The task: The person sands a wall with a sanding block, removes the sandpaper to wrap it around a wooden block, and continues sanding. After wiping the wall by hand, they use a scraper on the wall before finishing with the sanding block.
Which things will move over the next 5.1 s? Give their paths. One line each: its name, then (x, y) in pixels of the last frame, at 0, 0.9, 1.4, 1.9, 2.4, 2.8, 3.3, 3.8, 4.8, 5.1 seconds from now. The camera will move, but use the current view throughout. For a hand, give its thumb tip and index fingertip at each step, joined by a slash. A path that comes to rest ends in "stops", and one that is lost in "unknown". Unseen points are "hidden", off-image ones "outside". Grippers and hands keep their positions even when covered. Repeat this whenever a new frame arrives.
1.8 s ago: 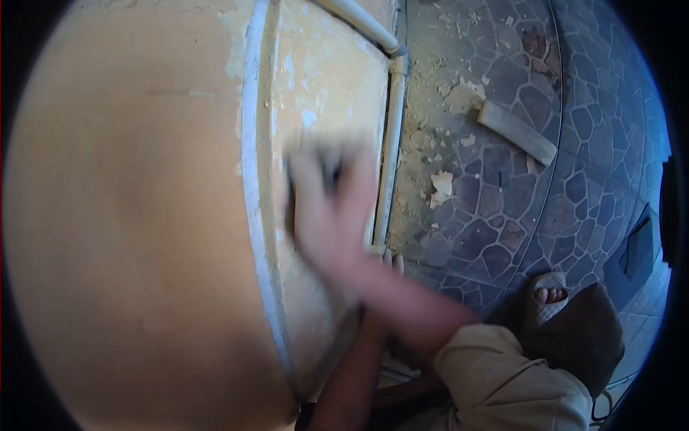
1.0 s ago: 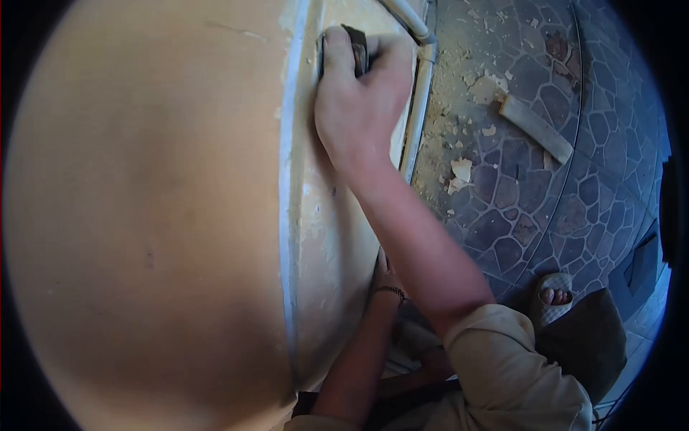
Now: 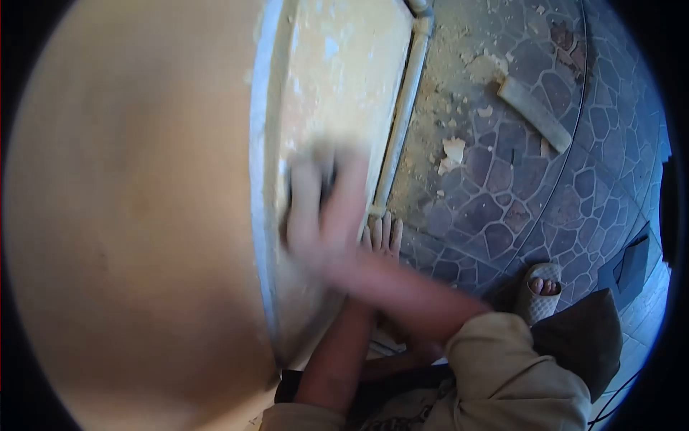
dark folded sandpaper: (326, 179) (356, 22) hidden hidden hidden hidden (307, 180) (327, 81) (266, 250) (316, 218)
left hand: (407, 268)/(396, 221) (403, 256)/(395, 225) (412, 265)/(395, 222) (410, 265)/(396, 220) (405, 264)/(394, 234) (405, 262)/(393, 228) (403, 259)/(395, 220) (409, 255)/(396, 220) (409, 282)/(395, 221) (406, 279)/(395, 222)
right hand: (301, 160)/(313, 171) (335, 12)/outside (298, 189)/(318, 135) (301, 163)/(330, 111) (322, 45)/(336, 10) (314, 65)/(348, 23) (298, 170)/(324, 114) (304, 119)/(343, 61) (268, 240)/(280, 187) (371, 170)/(377, 151)

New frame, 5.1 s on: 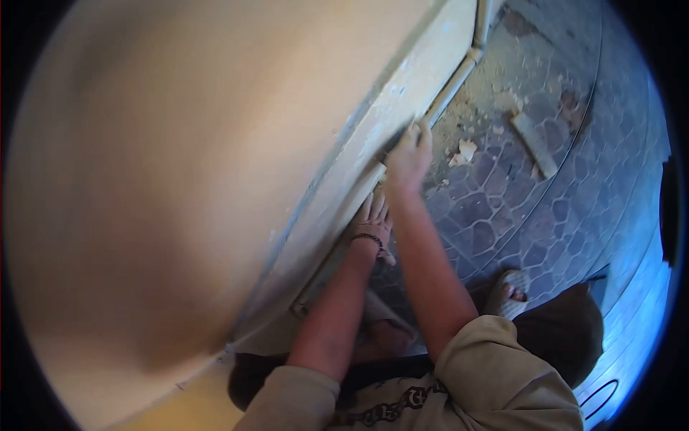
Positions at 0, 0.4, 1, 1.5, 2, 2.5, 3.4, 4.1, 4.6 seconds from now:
dark folded sandpaper: (404, 117) (454, 116) (350, 232) (357, 312) (321, 290) (401, 262) (310, 327) (366, 284) (446, 238)
left hand: (388, 260)/(394, 201) (396, 254)/(399, 201) (345, 294)/(336, 292) (356, 356)/(327, 333) (291, 286)/(320, 291) (390, 273)/(381, 249) (278, 317)/(285, 305) (357, 284)/(363, 279) (438, 251)/(434, 236)
right hand: (416, 128)/(419, 120) (458, 97)/(450, 112) (344, 184)/(315, 206) (358, 258)/(341, 261) (329, 289)/(331, 275) (430, 258)/(422, 264) (360, 349)/(330, 324) (369, 301)/(371, 275) (460, 233)/(442, 226)

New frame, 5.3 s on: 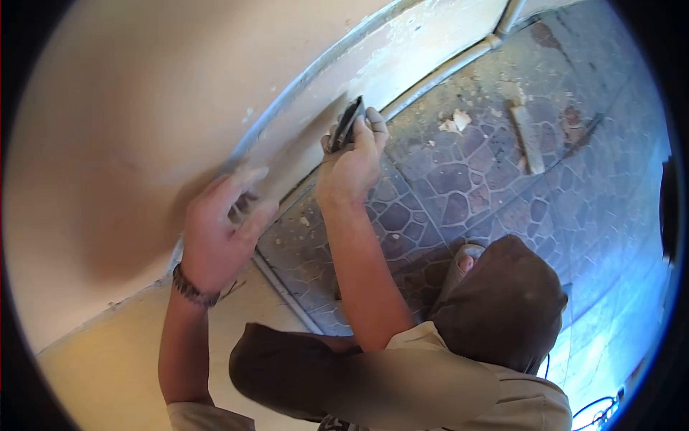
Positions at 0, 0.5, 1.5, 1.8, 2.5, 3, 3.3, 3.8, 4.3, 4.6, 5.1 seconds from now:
dark folded sandpaper: (347, 124) (347, 99) (361, 84) (374, 83) (401, 51) (318, 102) (314, 99) (405, 60) (340, 79) (350, 77) (378, 73)
left hand: (270, 208)/(260, 172) (332, 180)/(308, 121) (283, 192)/(288, 158) (283, 220)/(280, 165) (283, 247)/(270, 170) (279, 249)/(267, 173) (276, 249)/(261, 174) (280, 250)/(268, 174) (279, 248)/(261, 171) (280, 245)/(260, 171) (284, 242)/(262, 171)
right hand: (362, 121)/(371, 110) (352, 93)/(364, 85) (353, 84)/(369, 86) (361, 81)/(387, 83) (378, 64)/(401, 58) (340, 80)/(351, 73) (356, 58)/(391, 47) (365, 69)/(400, 65) (330, 88)/(366, 63) (306, 90)/(353, 64) (380, 82)/(406, 73)

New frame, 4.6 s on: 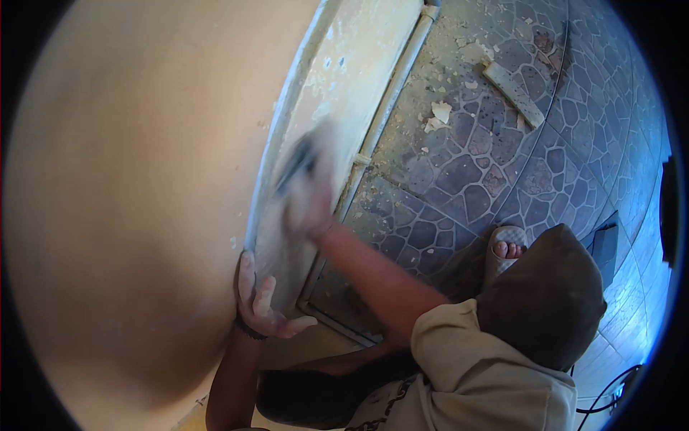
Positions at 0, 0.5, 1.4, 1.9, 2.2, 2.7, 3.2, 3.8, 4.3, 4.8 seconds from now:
dark folded sandpaper: (298, 162) (330, 127) (308, 145) (319, 127) (331, 75) (285, 170) (317, 78) (373, 122) (397, 162) (411, 161)
left hand: (315, 321)/(266, 279) (318, 317)/(268, 277) (317, 318)/(269, 274) (320, 312)/(270, 270) (320, 318)/(271, 272) (314, 323)/(265, 274) (318, 317)/(270, 275) (317, 310)/(288, 265) (322, 219)/(305, 175) (323, 243)/(308, 206)
right hand: (267, 195)/(293, 148) (335, 138)/(357, 109) (298, 165)/(317, 131) (298, 170)/(319, 140) (291, 173)/(319, 132) (278, 177)/(293, 134) (286, 135)/(308, 92) (388, 112)/(384, 107) (425, 152)/(390, 136) (419, 170)/(410, 147)

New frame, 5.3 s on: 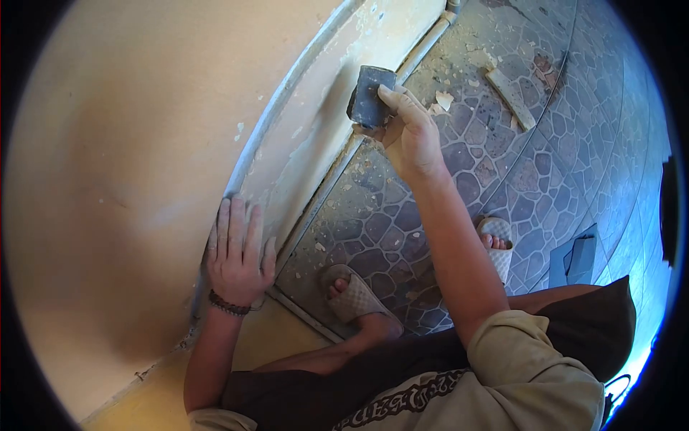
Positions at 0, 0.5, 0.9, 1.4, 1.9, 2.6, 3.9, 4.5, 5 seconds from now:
dark folded sandpaper: (371, 97) (374, 97) (366, 83) (362, 57) (382, 62) (382, 46) (356, 57) (335, 111) (366, 86)
left hand: (267, 240)/(253, 206) (285, 227)/(288, 180) (290, 236)/(283, 185) unknown
right hand: (387, 91)/(371, 86) (392, 74)/(371, 84) (386, 62)/(374, 56) (379, 39)/(376, 40) (374, 40)/(386, 46) (371, 22)/(380, 26) (339, 46)/(357, 40) (321, 98)/(335, 91) (352, 75)/(361, 81)

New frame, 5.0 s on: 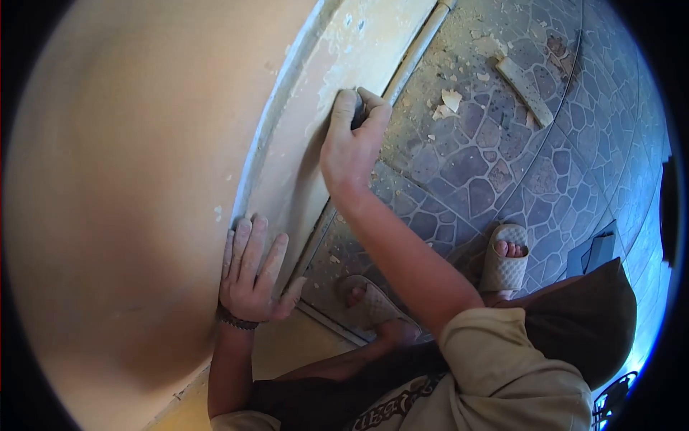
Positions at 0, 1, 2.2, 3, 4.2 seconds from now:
dark folded sandpaper: (356, 111) (323, 143) (334, 119) (331, 106) (337, 125)
right hand: (337, 104)/(350, 103) (302, 134)/(323, 123) (315, 111)/(336, 109) (323, 92)/(342, 93) (348, 97)/(346, 97)

